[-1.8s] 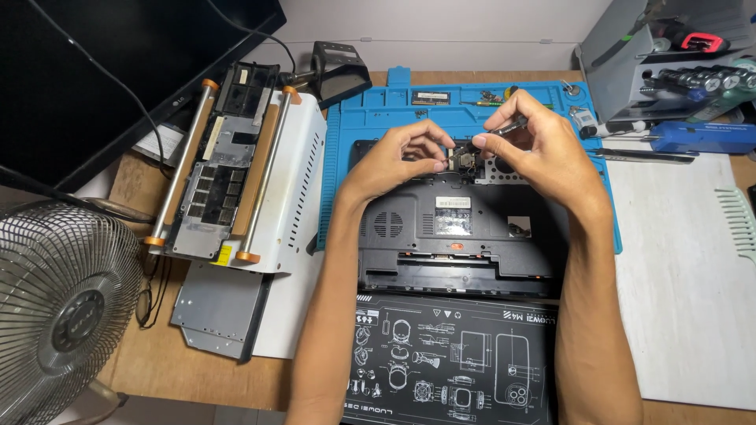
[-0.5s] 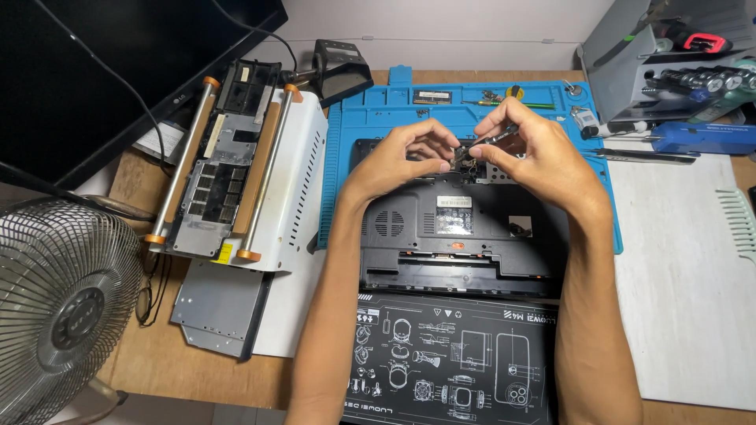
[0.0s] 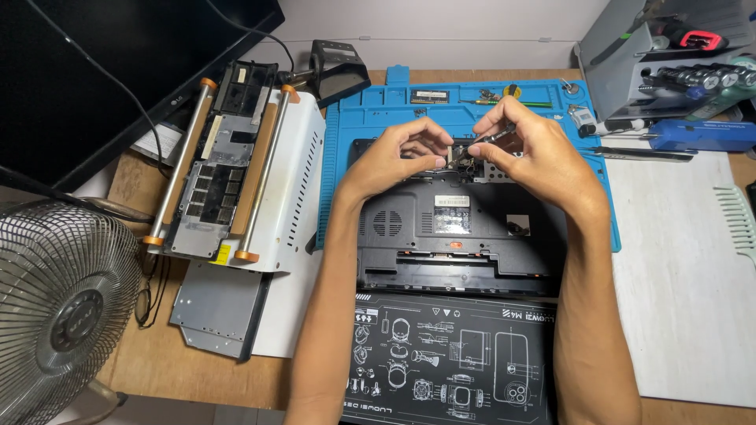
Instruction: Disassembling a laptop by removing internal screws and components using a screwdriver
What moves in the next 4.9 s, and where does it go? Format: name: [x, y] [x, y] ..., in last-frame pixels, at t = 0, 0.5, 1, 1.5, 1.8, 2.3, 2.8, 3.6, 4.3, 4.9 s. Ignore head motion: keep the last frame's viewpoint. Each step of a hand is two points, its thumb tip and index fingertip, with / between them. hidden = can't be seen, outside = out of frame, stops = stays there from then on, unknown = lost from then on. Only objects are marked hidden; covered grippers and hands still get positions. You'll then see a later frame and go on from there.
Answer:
black and silver precision screwdriver: [491, 137] [486, 138] [470, 132] [394, 102] [343, 98] [344, 104] stops
left hand: [449, 163]/[454, 140] [459, 166]/[466, 142] [462, 156]/[468, 138] [399, 123]/[400, 111] [356, 114]/[356, 99] [354, 118]/[354, 105] [357, 122]/[356, 109] [363, 119]/[343, 87] [355, 119]/[344, 86] [350, 115]/[341, 86]
right hand: [475, 152]/[481, 131] [469, 151]/[477, 125] [448, 147]/[465, 127] [459, 132]/[480, 107] [460, 131]/[478, 109] [459, 133]/[475, 115] [463, 133]/[477, 115] stops

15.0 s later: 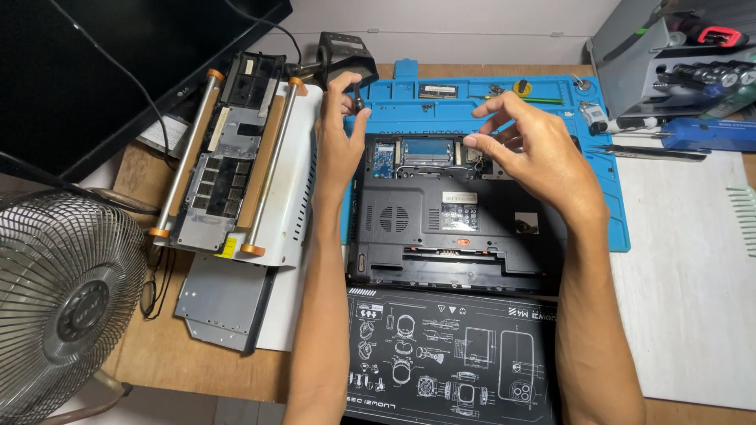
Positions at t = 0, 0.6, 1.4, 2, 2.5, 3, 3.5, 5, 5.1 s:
black and silver precision screwdriver: [357, 100] [355, 100] [356, 100] [356, 100] [355, 100] [353, 101] [355, 100] [460, 135] [465, 136]
left hand: [365, 110]/[359, 81] [361, 111]/[356, 83] [359, 110]/[358, 82] [359, 108]/[358, 81] [364, 109]/[359, 84] [361, 111]/[356, 86] [362, 112]/[356, 83] [452, 147]/[481, 100] [458, 146]/[489, 101]

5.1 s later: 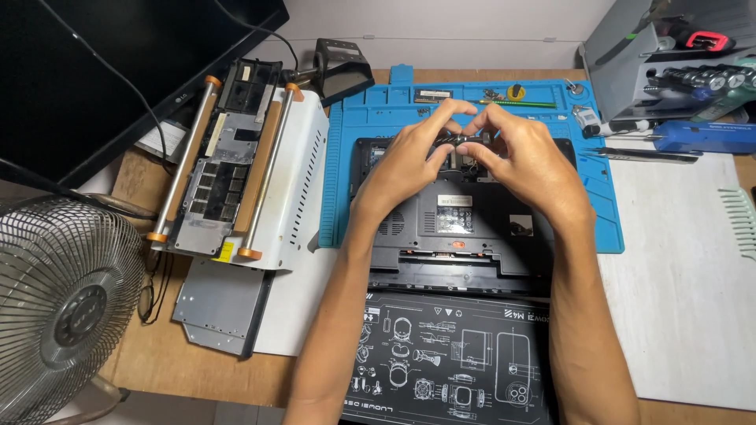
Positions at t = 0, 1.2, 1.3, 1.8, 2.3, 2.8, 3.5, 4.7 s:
black and silver precision screwdriver: [458, 139] [524, 83] [531, 93] [483, 150] [489, 160] [505, 155] [497, 158] [496, 160]
left hand: [452, 149]/[481, 105] [482, 151]/[480, 141] [482, 152]/[477, 144] [451, 139]/[448, 129] [417, 140]/[413, 135] [409, 118]/[407, 119] [417, 113]/[410, 118] [403, 101]/[402, 102]
right hand: [463, 154]/[469, 139] [533, 80]/[511, 103] [571, 73]/[509, 114] [472, 178]/[489, 172] [488, 173]/[489, 177] [505, 171]/[507, 174] [500, 172]/[502, 174] [497, 173]/[501, 178]

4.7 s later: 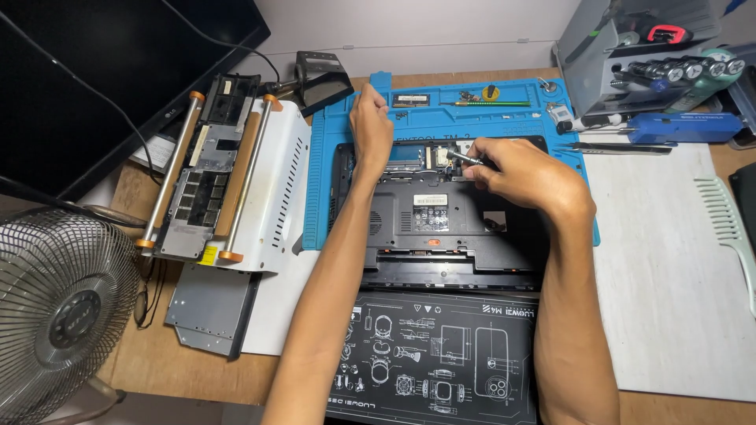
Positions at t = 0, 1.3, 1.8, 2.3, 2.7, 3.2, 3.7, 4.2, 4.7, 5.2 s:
black and silver precision screwdriver: [469, 159] [485, 88] [475, 92] [476, 90] [471, 93] [473, 98] [472, 111] [463, 149] [483, 193] [471, 205]
left hand: [384, 106]/[383, 108] [461, 147]/[460, 137] [454, 143]/[454, 132] [447, 137]/[447, 129] [446, 137]/[445, 127] [448, 141]/[446, 129] [445, 153]/[452, 129] [461, 186]/[459, 181] [475, 228]/[483, 216] [463, 231]/[471, 223]
right hand: [470, 172]/[475, 176] [478, 92]/[489, 92] [466, 94]/[475, 89] [468, 93]/[477, 90] [462, 99]/[473, 94] [465, 106]/[479, 99] [463, 123]/[475, 111] [451, 173]/[469, 160] [479, 208]/[473, 196] [479, 220]/[473, 195]

